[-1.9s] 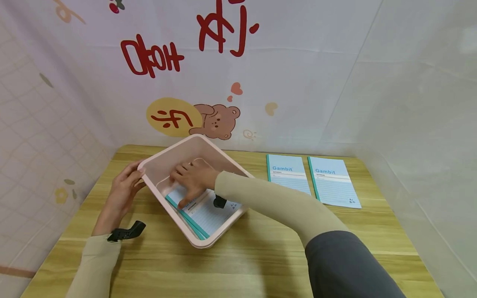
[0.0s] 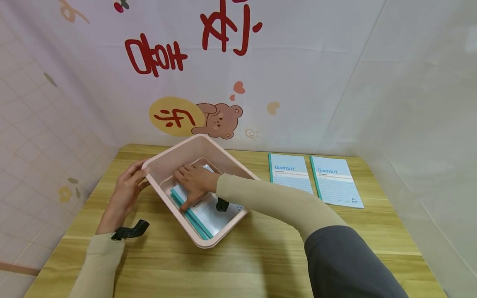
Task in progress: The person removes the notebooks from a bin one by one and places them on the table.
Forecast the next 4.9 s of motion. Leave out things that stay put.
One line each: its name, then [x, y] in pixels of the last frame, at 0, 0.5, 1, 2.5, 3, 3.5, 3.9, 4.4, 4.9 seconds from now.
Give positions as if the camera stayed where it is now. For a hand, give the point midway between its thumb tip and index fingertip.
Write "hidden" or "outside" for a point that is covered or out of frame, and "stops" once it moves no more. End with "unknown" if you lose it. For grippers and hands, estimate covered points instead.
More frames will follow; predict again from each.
light blue Gambit notebook: [208, 204] [208, 202] [207, 198] [208, 175] [216, 151] [253, 131] [287, 136] [304, 162] [301, 188]
right hand: [178, 196] [176, 196] [173, 190] [174, 150] [181, 122] [222, 97] [265, 105] [288, 131] [284, 161]

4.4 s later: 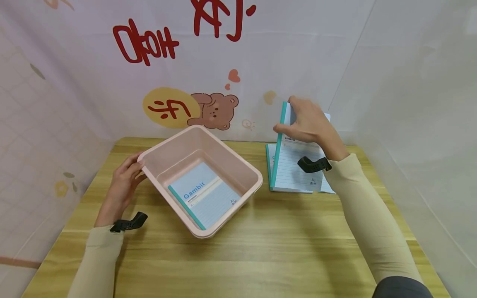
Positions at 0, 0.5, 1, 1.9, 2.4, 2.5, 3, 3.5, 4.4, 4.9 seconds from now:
light blue Gambit notebook: [300, 151] [298, 177] [294, 196] [295, 222] [296, 226] stops
right hand: [284, 120] [281, 151] [274, 170] [272, 197] [272, 202] [272, 202] [276, 194] [277, 172] [247, 138] [223, 131]

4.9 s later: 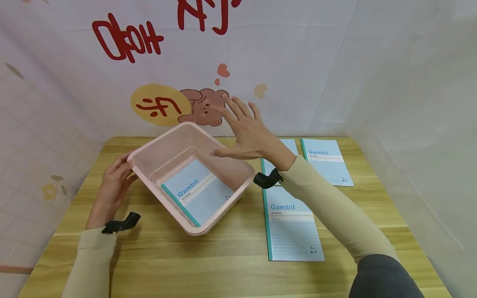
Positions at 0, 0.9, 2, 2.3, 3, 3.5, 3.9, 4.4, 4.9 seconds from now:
light blue Gambit notebook: [197, 192] [197, 192] [197, 192] [197, 193] [197, 192] [196, 191] [197, 187] [193, 180] [191, 174]
right hand: [212, 129] [161, 151] [165, 186] [168, 190] [167, 188] [166, 188] [163, 183] [158, 171] [156, 164]

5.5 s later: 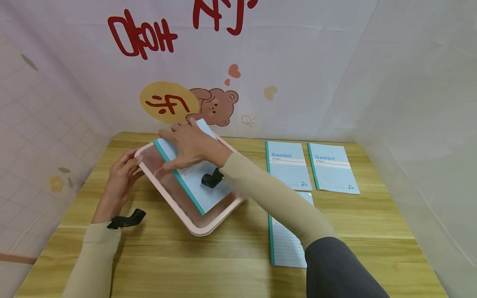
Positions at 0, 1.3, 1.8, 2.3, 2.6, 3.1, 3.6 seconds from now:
light blue Gambit notebook: [195, 166] [244, 126] [291, 131] [323, 150] [339, 165] [353, 191] [352, 218]
right hand: [160, 152] [210, 93] [264, 100] [299, 122] [315, 137] [328, 162] [326, 185]

